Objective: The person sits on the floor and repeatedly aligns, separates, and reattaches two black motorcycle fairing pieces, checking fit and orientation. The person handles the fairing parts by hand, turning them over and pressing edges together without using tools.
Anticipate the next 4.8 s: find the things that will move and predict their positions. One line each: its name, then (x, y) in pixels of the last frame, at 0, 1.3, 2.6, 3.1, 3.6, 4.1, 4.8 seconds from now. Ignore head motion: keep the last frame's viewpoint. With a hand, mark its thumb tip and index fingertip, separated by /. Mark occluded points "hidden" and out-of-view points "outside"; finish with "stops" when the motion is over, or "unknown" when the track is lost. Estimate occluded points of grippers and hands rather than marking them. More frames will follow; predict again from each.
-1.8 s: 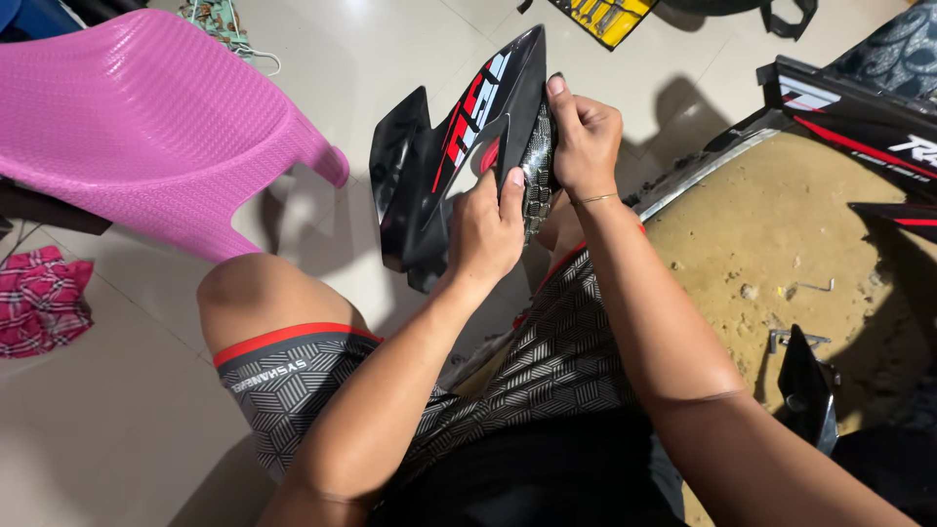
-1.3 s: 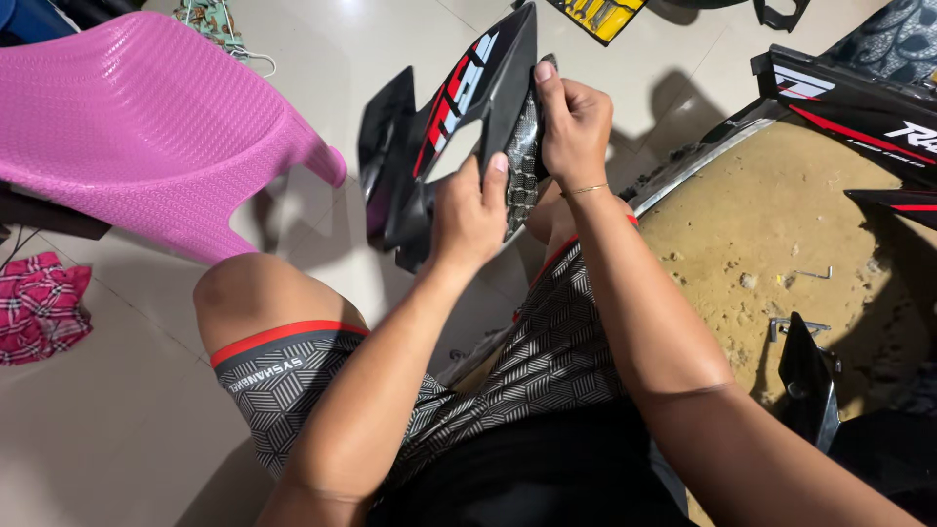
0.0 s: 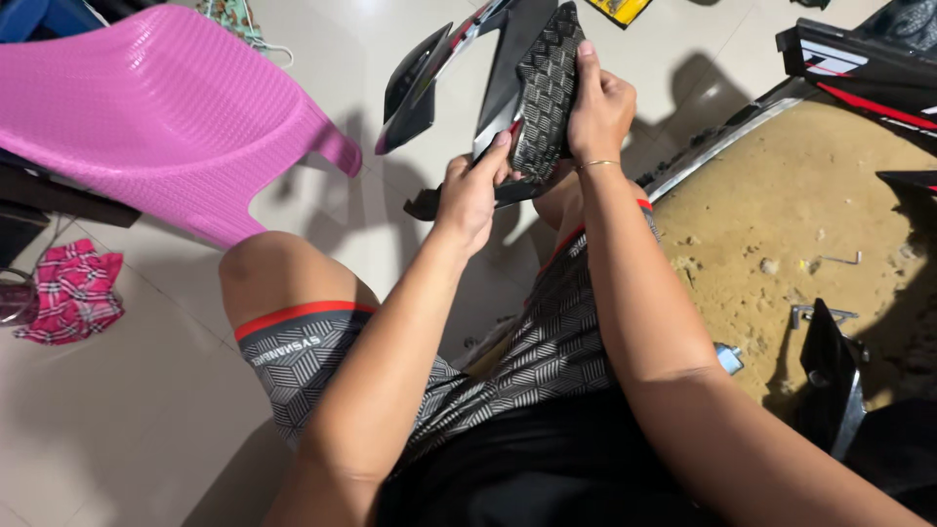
black motorcycle fairing with red and white decal: (490, 102) (536, 172) (476, 263) (480, 256) (487, 272) stops
small black carbon-pattern fairing piece: (546, 95) (601, 145) (531, 244) (533, 237) (541, 245) (542, 250) (537, 243)
left hand: (508, 126)/(504, 167) (452, 214)/(478, 179) (463, 219)/(449, 198) (460, 227)/(443, 196) (465, 221)/(455, 202) (461, 233)/(449, 211) (464, 227)/(461, 219)
right hand: (592, 44)/(582, 100) (595, 139)/(579, 124) (504, 221)/(494, 183) (505, 219)/(511, 191) (510, 218)/(521, 201) (510, 222)/(525, 209) (511, 219)/(520, 204)

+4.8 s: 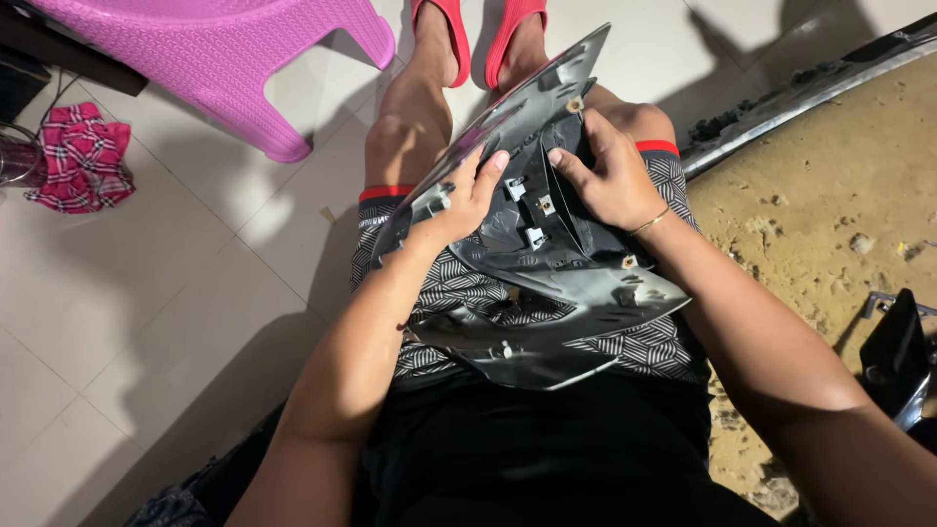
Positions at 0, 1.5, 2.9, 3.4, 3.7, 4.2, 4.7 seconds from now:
black motorcycle fairing with red and white decal: (512, 220) (490, 230) (483, 205) stops
small black carbon-pattern fairing piece: (580, 190) (517, 213) (519, 184) (531, 175) (522, 176) (529, 186) (534, 182)
left hand: (501, 161)/(497, 152) (467, 120)/(462, 94) (455, 152)/(453, 126) (452, 143)/(450, 119) (458, 138)/(458, 114) (464, 113)/(464, 89) (469, 103)/(468, 78)
right hand: (555, 158)/(569, 142) (477, 185)/(508, 143) (522, 213)/(534, 177) (552, 206)/(538, 194) (533, 227)/(516, 204) (540, 246)/(503, 219) (548, 248)/(525, 228)

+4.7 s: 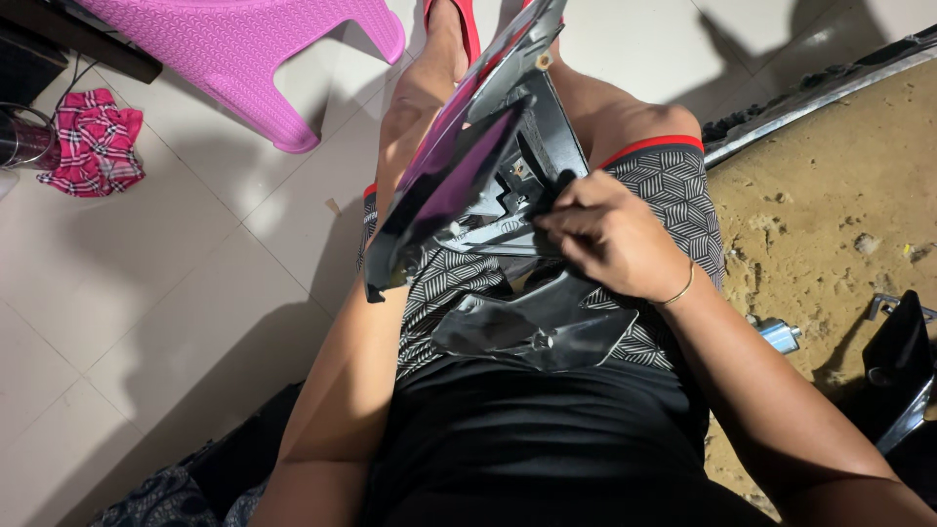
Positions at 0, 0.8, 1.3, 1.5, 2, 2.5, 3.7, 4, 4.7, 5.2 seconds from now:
black motorcycle fairing with red and white decal: (498, 205) (508, 214) (512, 219) (511, 221) (514, 224) (512, 232) (523, 247) (521, 246) (521, 239) (520, 237)
small black carbon-pattern fairing piece: (553, 179) (567, 170) (574, 178) (572, 179) (572, 182) (572, 188) (590, 225) (590, 231) (595, 221) (592, 220)
left hand: (494, 95)/(493, 69) (474, 132)/(472, 102) (490, 143)/(490, 130) (483, 138)/(484, 113) (483, 142)/(481, 118) (488, 157)/(491, 140) (516, 165)/(501, 147) (510, 165)/(492, 175) (523, 195)/(501, 131) (525, 188)/(506, 121)
right hand: (563, 247)/(541, 226) (547, 169)/(542, 146) (555, 179)/(556, 151) (558, 179)/(558, 152) (555, 179)/(558, 153) (555, 187)/(557, 159) (557, 155)/(549, 143) (560, 162)/(553, 153) (572, 146)/(571, 139) (569, 144)/(567, 135)

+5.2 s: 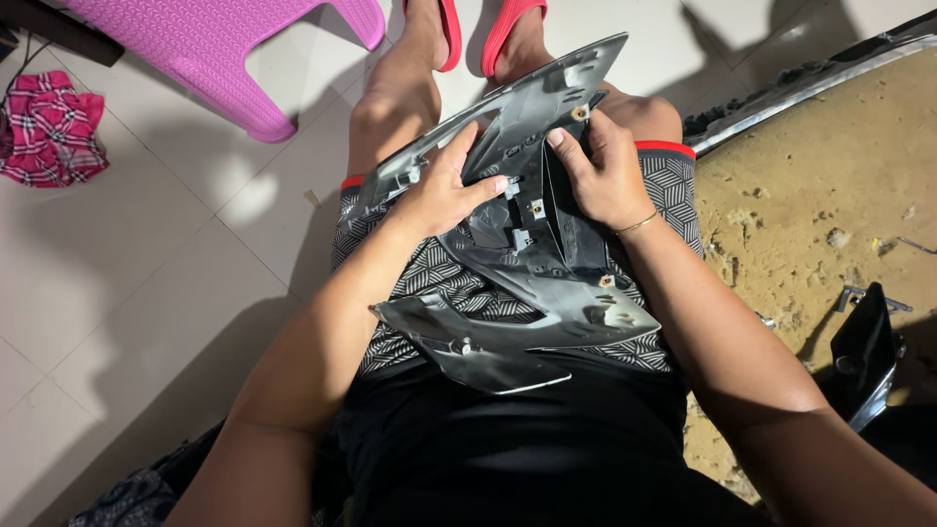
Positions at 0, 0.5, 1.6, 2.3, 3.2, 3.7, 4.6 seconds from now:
black motorcycle fairing with red and white decal: (505, 227) (506, 218) (509, 239) (509, 228) (503, 249) (504, 249) (467, 104)
small black carbon-pattern fairing piece: (577, 209) (572, 192) (576, 214) (574, 197) (578, 216) (578, 215) (555, 154)
left hand: (510, 177)/(491, 111) (498, 145)/(478, 148) (502, 173)/(474, 187) (515, 181)/(494, 167) (512, 180)/(487, 169) (509, 176)/(493, 144) (502, 46)/(501, 55)
right hand: (553, 133)/(552, 125) (547, 158)/(547, 146) (556, 181)/(565, 170) (554, 165)/(562, 151) (560, 196)/(549, 190) (565, 208)/(549, 199) (555, 153)/(559, 90)

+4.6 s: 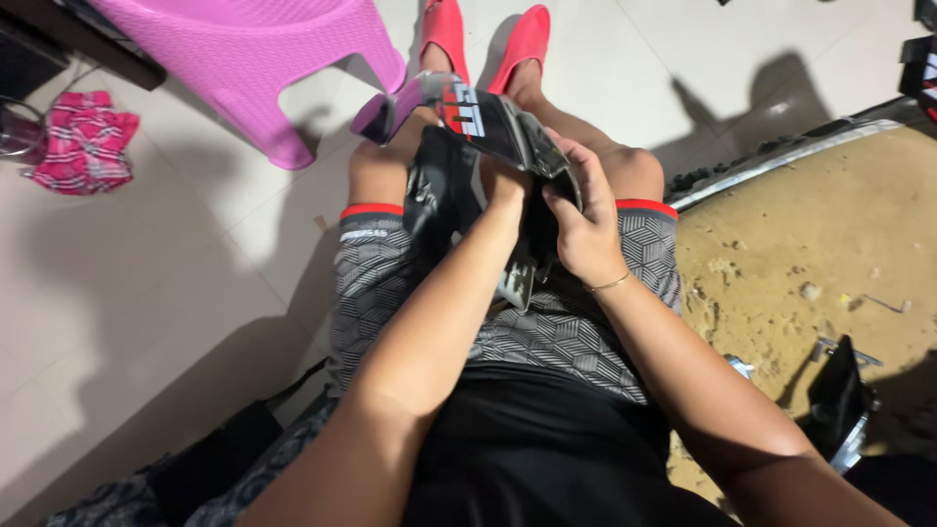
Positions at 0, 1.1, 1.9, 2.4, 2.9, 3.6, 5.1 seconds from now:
black motorcycle fairing with red and white decal: (476, 146) (439, 93) (524, 123) (531, 140) (537, 132) (530, 141) (507, 134)
small black carbon-pattern fairing piece: (553, 198) (492, 102) (572, 136) (590, 145) (580, 163) (577, 160) (558, 173)
left hand: (510, 99)/(508, 105) (492, 5)/(522, 10) (547, 101)/(526, 60) (547, 153)/(521, 85) (553, 149)/(525, 64) (546, 160)/(525, 73) (509, 74)/(537, 85)
right hand: (554, 197)/(560, 142) (510, 145)/(522, 62) (565, 153)/(566, 141) (569, 166)/(572, 154) (555, 191)/(551, 174) (557, 192)/(548, 190) (548, 175)/(540, 164)

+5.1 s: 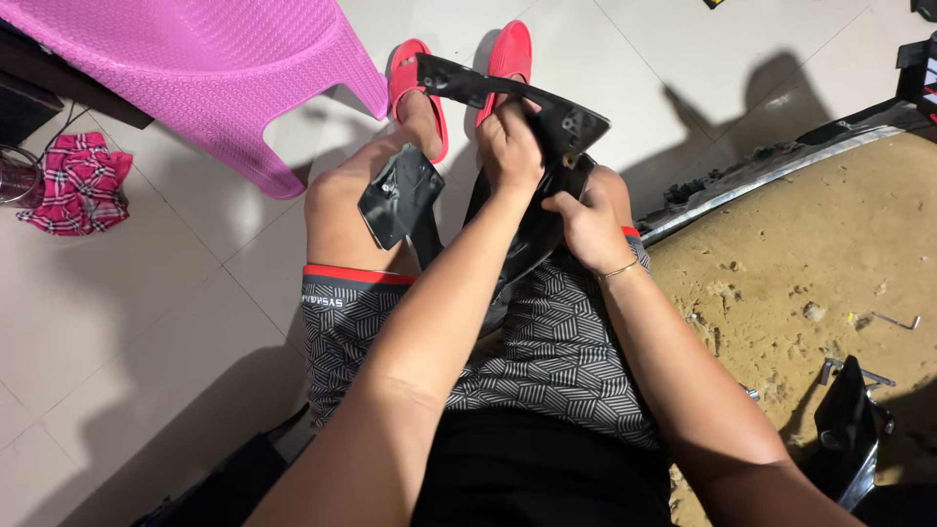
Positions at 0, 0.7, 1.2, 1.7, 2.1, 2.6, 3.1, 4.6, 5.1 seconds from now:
black motorcycle fairing with red and white decal: (505, 161) (465, 178) (464, 196) (475, 194) (478, 194) (475, 185) (476, 194) (482, 182) (455, 130)
small black carbon-pattern fairing piece: (559, 198) (537, 222) (538, 216) (538, 215) (538, 216) (537, 207) (538, 211) (534, 211) (546, 188)
left hand: (504, 103)/(533, 110) (511, 107)/(532, 107) (465, 86)/(516, 129) (474, 94)/(510, 132) (476, 96)/(505, 124) (469, 85)/(502, 114) (473, 93)/(508, 119) (469, 101)/(504, 132) (428, 93)/(521, 136)
right hand: (549, 200)/(540, 190) (537, 208)/(539, 176) (533, 220)/(538, 201) (537, 216)/(539, 199) (537, 221)/(538, 194) (536, 209)/(534, 187) (538, 209)/(541, 197) (545, 196)/(535, 169) (526, 197)/(558, 135)

